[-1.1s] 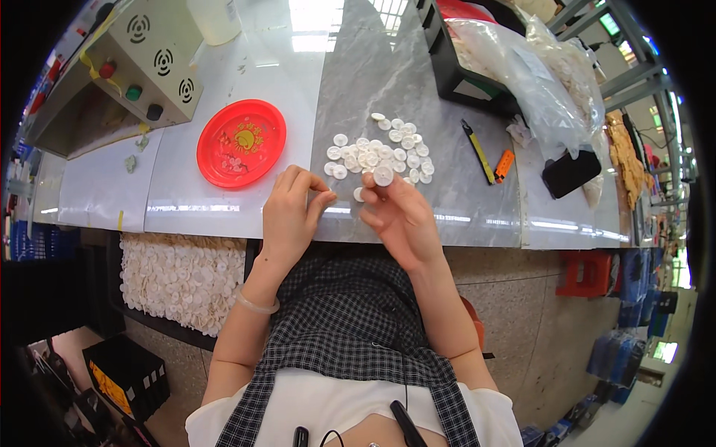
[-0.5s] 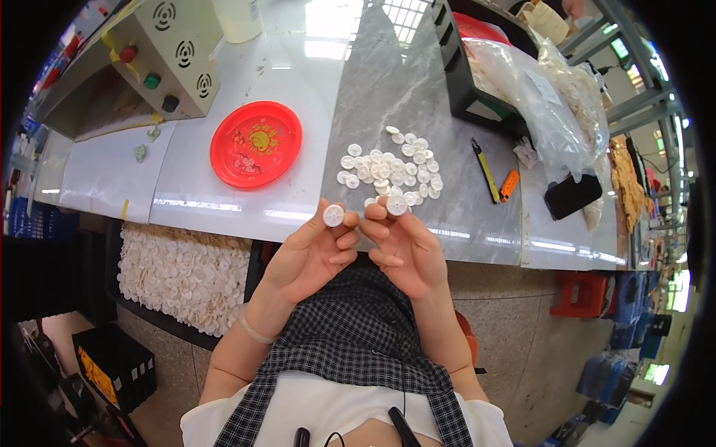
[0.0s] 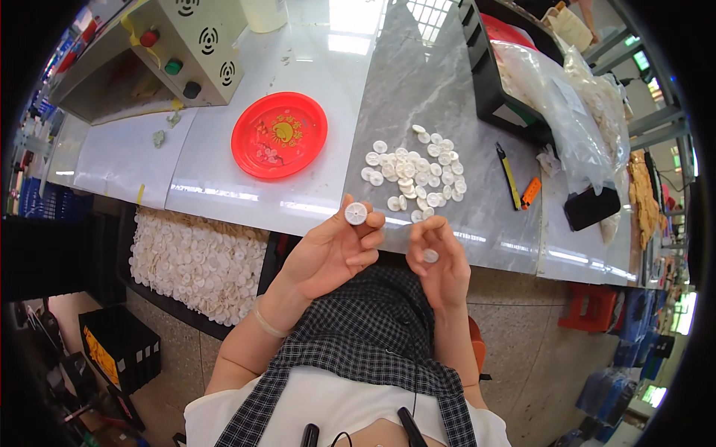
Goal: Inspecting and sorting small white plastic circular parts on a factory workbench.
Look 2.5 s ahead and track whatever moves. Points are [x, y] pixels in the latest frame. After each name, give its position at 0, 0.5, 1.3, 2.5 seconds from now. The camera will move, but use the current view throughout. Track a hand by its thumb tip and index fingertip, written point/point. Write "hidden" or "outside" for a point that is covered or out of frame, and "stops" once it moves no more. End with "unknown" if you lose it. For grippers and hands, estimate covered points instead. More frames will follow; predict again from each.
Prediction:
white plastic disc: [367, 173] [370, 178] [377, 186] hidden
left hand: [343, 196]/[367, 211] [364, 178]/[363, 174] [365, 182]/[384, 191] [359, 167]/[374, 176]
right hand: [448, 227]/[430, 231] [395, 211]/[400, 201] [429, 204]/[433, 197] [426, 225]/[422, 205]

